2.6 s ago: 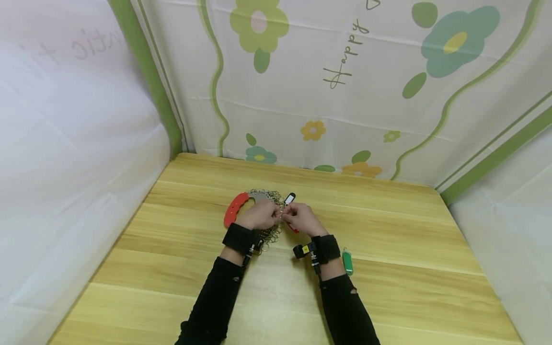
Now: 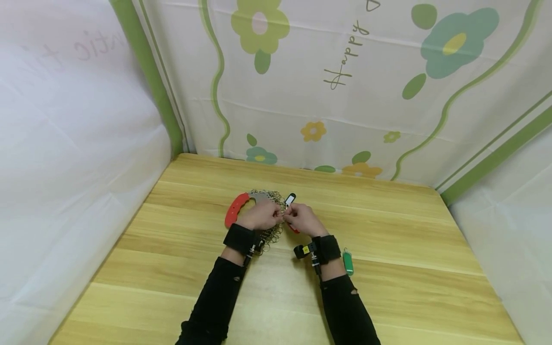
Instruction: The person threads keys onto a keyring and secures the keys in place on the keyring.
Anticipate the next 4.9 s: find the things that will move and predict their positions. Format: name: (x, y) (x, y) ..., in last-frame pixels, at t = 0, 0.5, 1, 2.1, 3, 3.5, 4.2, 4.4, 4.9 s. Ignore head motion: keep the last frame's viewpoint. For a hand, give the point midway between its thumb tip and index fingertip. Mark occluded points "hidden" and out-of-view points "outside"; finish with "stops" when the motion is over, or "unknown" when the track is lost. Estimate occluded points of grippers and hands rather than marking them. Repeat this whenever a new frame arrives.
left hand: (279, 222) (279, 222) (280, 220) (280, 223) (279, 229) (277, 229) (264, 231) stops
right hand: (284, 219) (283, 219) (284, 218) (284, 219) (286, 230) (287, 234) (291, 231) (298, 229) (328, 239)

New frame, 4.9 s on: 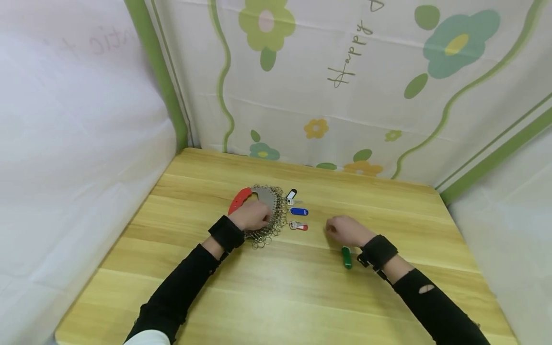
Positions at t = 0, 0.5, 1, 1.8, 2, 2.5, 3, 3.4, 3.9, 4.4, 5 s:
key with green tag: (347, 257) (347, 257) (345, 257) (331, 250) (319, 241) (302, 223) (294, 222) (294, 226) (288, 229) stops
right hand: (329, 234) (346, 249) (344, 251) (327, 242) (319, 235) (302, 220) (287, 218) (284, 222) (279, 223) stops

